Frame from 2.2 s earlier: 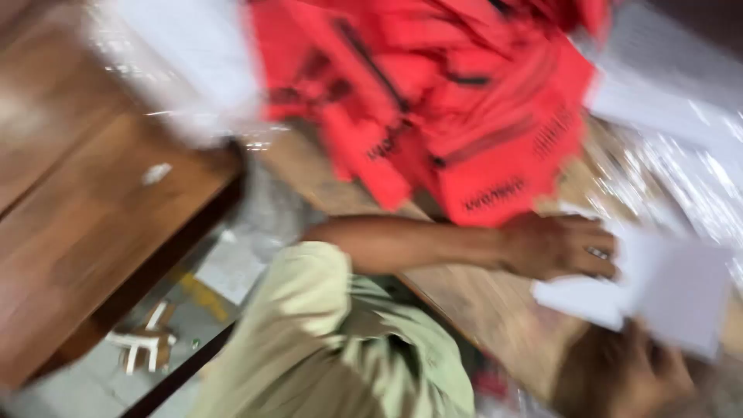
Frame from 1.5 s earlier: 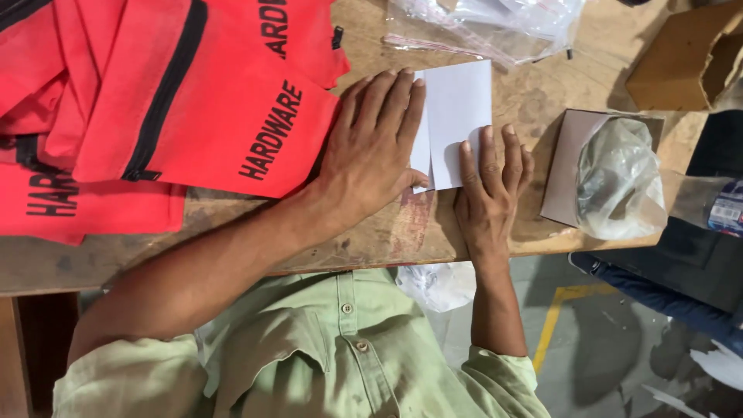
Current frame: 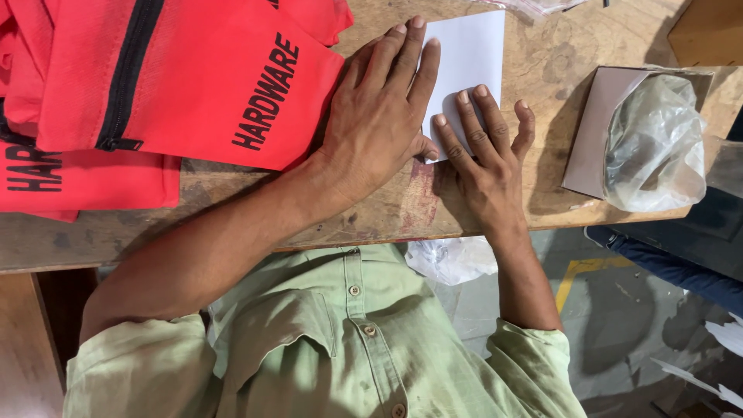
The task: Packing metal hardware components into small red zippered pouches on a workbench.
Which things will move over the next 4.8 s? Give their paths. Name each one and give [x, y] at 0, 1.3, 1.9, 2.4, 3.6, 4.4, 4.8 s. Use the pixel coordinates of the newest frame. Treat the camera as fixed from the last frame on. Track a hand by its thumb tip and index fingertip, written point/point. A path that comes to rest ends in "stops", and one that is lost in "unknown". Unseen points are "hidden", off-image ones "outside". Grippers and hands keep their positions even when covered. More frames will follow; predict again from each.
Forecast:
folded white paper sheet: [462, 75] [459, 60] [443, 53] [448, 58] [436, 121] [424, 130] [447, 164]
small red zippered HARDWARE pouch: hidden hidden hidden hidden hidden outside [408, 48]
left hand: [426, 149]/[431, 47] [428, 127]/[440, 108] [421, 142]/[457, 118] [414, 143]/[455, 123] [411, 94]/[410, 86] [403, 106]/[399, 99] [420, 135]/[434, 121]
right hand: [448, 151]/[436, 119] [491, 152]/[506, 126] [488, 119]/[489, 63] [487, 134]/[490, 66] outside outside [498, 60]/[483, 21]

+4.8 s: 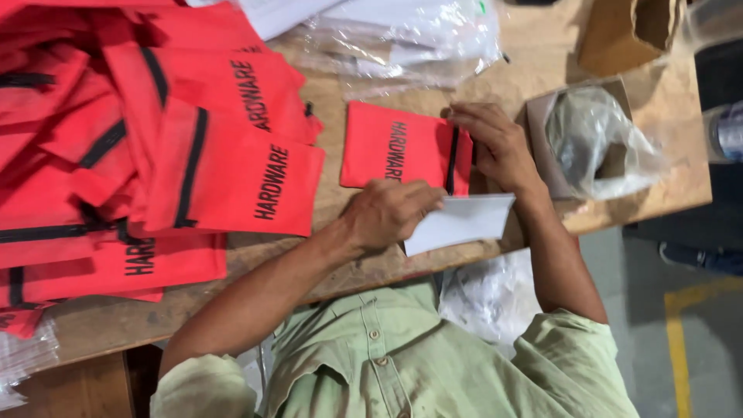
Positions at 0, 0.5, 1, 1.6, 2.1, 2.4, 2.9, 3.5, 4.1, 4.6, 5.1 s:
folded white paper sheet: [459, 223] [449, 221] [531, 181] [508, 180] [499, 190] [487, 212] [480, 213] [476, 208] [473, 201] [473, 197] [460, 191]
small red zippered HARDWARE pouch: [406, 149] [412, 154] [420, 162] [414, 162] [412, 171] [416, 161] [427, 145] [427, 149] [422, 156] [430, 159] [420, 157]
left hand: [431, 206]/[440, 193] [436, 198]/[432, 184] [479, 187]/[451, 160] [454, 169]/[437, 171] [465, 180]/[449, 180] [463, 168]/[454, 164] [458, 192]/[455, 181] [441, 197]/[447, 181] [451, 215]/[461, 188] [456, 216]/[475, 181] [450, 207]/[465, 170]
right hand: [479, 134]/[459, 113] [483, 240]/[513, 151] [539, 208]/[549, 187] [523, 215]/[521, 191] [496, 221]/[504, 199] [484, 241]/[484, 217] [474, 218]/[475, 197] [477, 231]/[500, 188] [461, 218]/[490, 194] [461, 211]/[489, 183] [468, 188]/[492, 162]

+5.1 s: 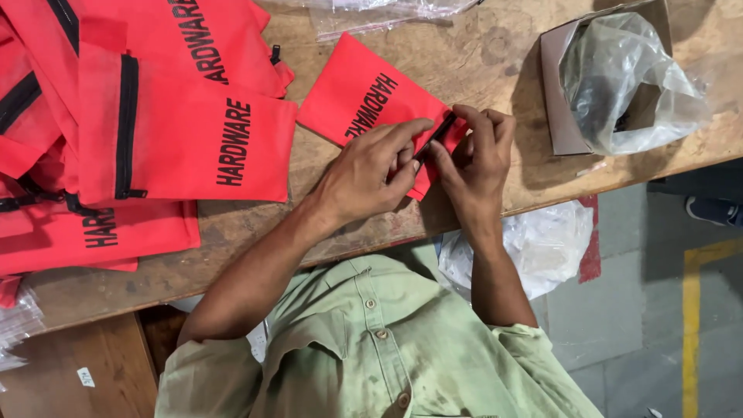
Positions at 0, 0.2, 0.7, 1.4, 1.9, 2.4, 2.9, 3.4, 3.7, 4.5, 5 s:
folded white paper sheet: [424, 146] [417, 143] [400, 136] [396, 131] [396, 145] [396, 138] hidden hidden hidden hidden hidden
small black hex key: hidden hidden hidden [423, 127] [408, 131] hidden hidden hidden hidden hidden hidden
left hand: [411, 165]/[425, 121] [401, 156]/[413, 116] [386, 144]/[392, 113] [374, 140]/[381, 107] [374, 149]/[383, 108] [367, 151]/[371, 114] [396, 190]/[410, 157] [284, 210]/[277, 184] [281, 183]/[273, 165] [290, 170]/[273, 147] [295, 167]/[278, 151]
right hand: [432, 142]/[458, 111] [480, 91]/[488, 76] [490, 47]/[490, 39] [440, 128]/[442, 113] [419, 146]/[421, 131] [411, 153]/[400, 142] [433, 159]/[442, 124] [426, 161]/[425, 144] [424, 157]/[423, 135] [436, 149]/[441, 127] [568, 133]/[560, 113]

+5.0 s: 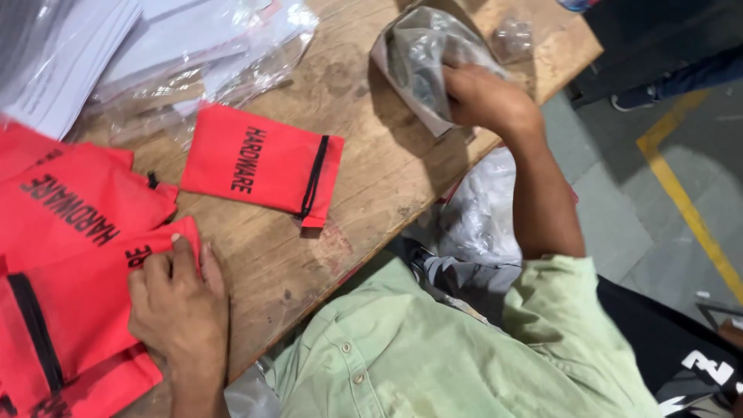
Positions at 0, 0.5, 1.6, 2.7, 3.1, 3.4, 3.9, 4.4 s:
left hand: [204, 248]/[179, 242] [275, 217]/[272, 197] [251, 162]/[284, 146] [209, 161]/[264, 139] [215, 165]/[253, 149] [197, 169]/[243, 138] [195, 170]/[243, 151] [193, 170]/[244, 141]
right hand: [455, 95]/[439, 80] [441, 70]/[442, 57] [482, 40]/[479, 30] [290, 156]/[271, 145] [247, 155]/[236, 150] [262, 113]/[250, 111] [252, 151]/[235, 159] [267, 129]/[258, 147]

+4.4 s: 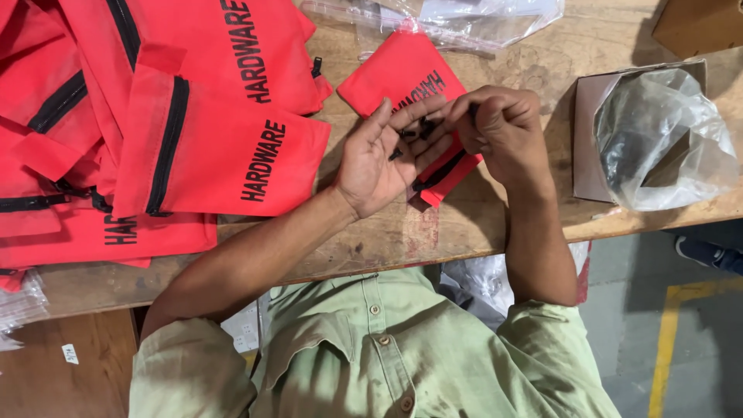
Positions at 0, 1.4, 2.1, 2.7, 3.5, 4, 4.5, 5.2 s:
handful of small black screws: [414, 134] [414, 137] [430, 142] [405, 146] [400, 149] [439, 124] [484, 96] [433, 122]
left hand: [384, 100]/[441, 102] [384, 98]/[442, 103] [403, 102]/[456, 105] [390, 109]/[435, 101] [388, 117]/[429, 110] [414, 134]/[435, 132] [406, 129]/[426, 154] [428, 135]/[407, 76]
right hand: [496, 107]/[458, 115] [639, 105]/[604, 96] outside [435, 148]/[417, 121] [448, 108]/[444, 106] [515, 72]/[496, 76] [545, 63]/[472, 50] [501, 78]/[411, 93]

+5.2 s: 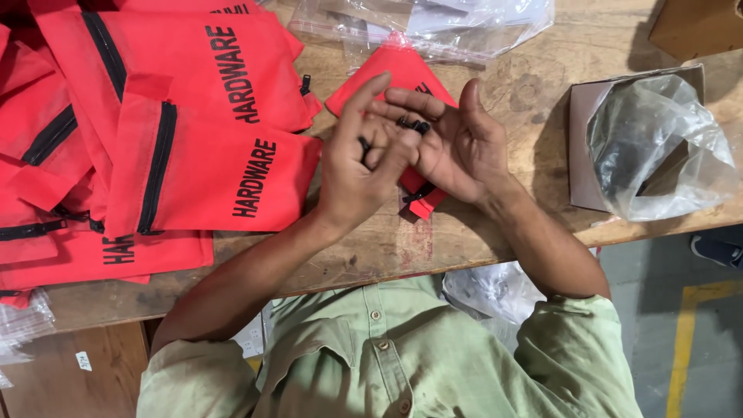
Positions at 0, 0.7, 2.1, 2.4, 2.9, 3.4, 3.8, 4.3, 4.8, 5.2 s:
small red zippered HARDWARE pouch: [401, 99] [401, 99] [401, 99] [401, 99] [401, 99] [417, 109] [424, 112] [427, 106] [415, 117] [414, 116]
handful of small black screws: [412, 125] [405, 131] [403, 128] [397, 135] [417, 135] [519, 170] [471, 159] hidden hidden hidden
left hand: [407, 140]/[381, 80] [396, 132]/[401, 80] [413, 143]/[375, 55] [326, 102]/[360, 71] [405, 157]/[394, 99] [444, 154]/[437, 147] [452, 154]/[442, 150] [414, 117]/[408, 114] [429, 148]/[422, 143] [405, 166]/[411, 151]
right hand: [482, 78]/[392, 96] [469, 85]/[394, 104] [468, 79]/[386, 109] [459, 86]/[384, 117] [483, 88]/[400, 104] [583, 140]/[511, 137] [529, 129]/[466, 140] [535, 100]/[426, 99] [465, 156]/[438, 149] [427, 199]/[420, 173]

